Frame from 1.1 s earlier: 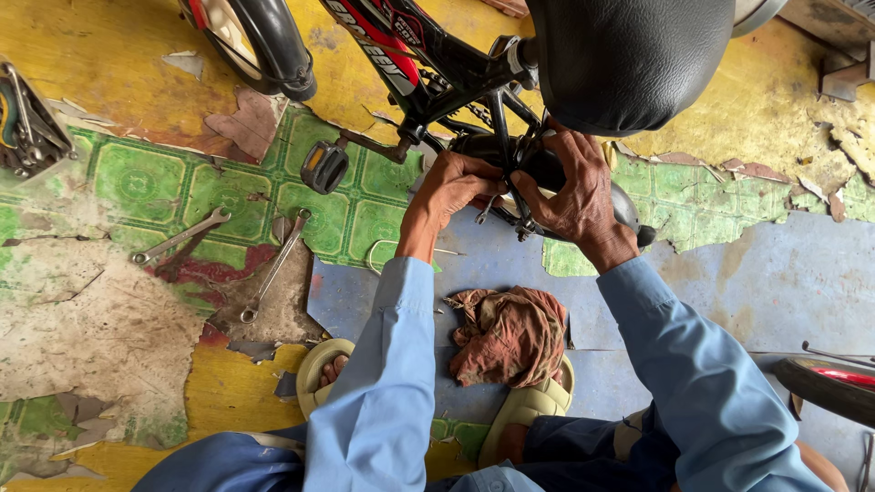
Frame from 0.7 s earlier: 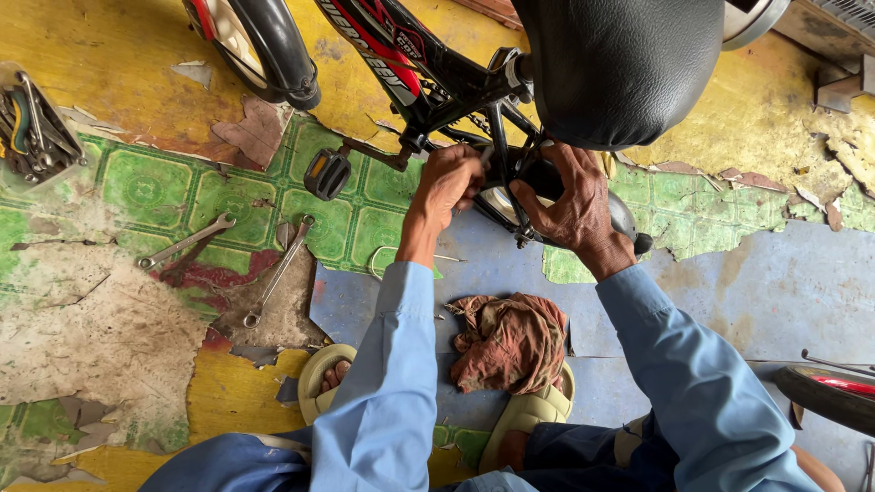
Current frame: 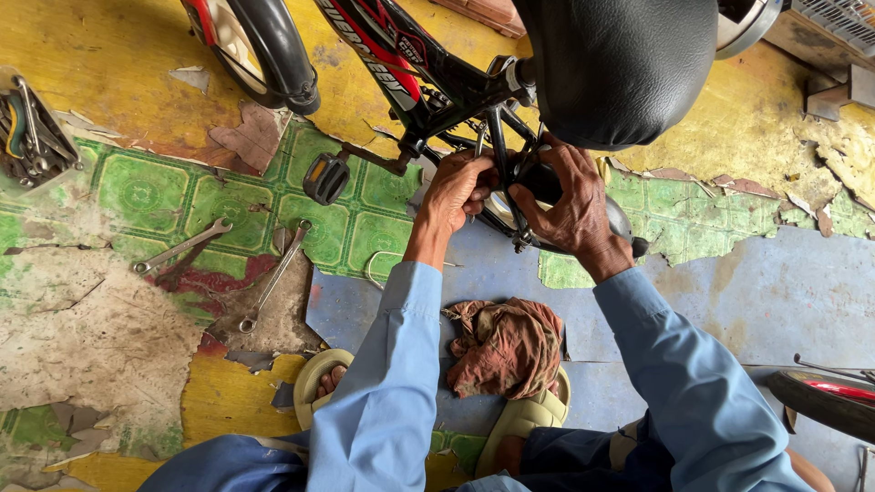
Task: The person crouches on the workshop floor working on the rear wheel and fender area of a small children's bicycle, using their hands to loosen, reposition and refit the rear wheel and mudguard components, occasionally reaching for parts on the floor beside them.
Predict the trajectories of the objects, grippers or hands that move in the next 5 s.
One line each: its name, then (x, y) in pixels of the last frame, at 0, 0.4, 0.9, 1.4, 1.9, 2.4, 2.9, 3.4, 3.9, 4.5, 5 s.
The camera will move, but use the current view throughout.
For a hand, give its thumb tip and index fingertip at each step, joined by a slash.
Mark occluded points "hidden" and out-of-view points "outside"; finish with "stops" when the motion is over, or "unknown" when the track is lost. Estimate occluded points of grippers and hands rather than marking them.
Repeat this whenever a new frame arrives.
small silver wrench: (477, 152) (470, 153) (471, 158) (473, 159) (477, 162) (472, 178) (467, 193) (463, 209) (465, 211) (451, 210) (434, 209)
left hand: (496, 156)/(499, 164) (486, 144)/(500, 155) (485, 144)/(500, 157) (484, 141)/(502, 154) (490, 167)/(483, 168) (480, 171)/(478, 174) (484, 178)/(487, 182) (492, 184)/(507, 171) (494, 185)/(505, 170) (474, 182)/(483, 176) (453, 183)/(460, 181)
right hand: (516, 188)/(538, 156) (521, 192)/(546, 133) (522, 194)/(538, 157) (523, 196)/(540, 151) (518, 195)/(534, 163) (516, 198)/(533, 162) (513, 198)/(532, 157) (520, 195)/(536, 156) (529, 197)/(539, 159) (502, 227)/(537, 160) (492, 222)/(522, 142)

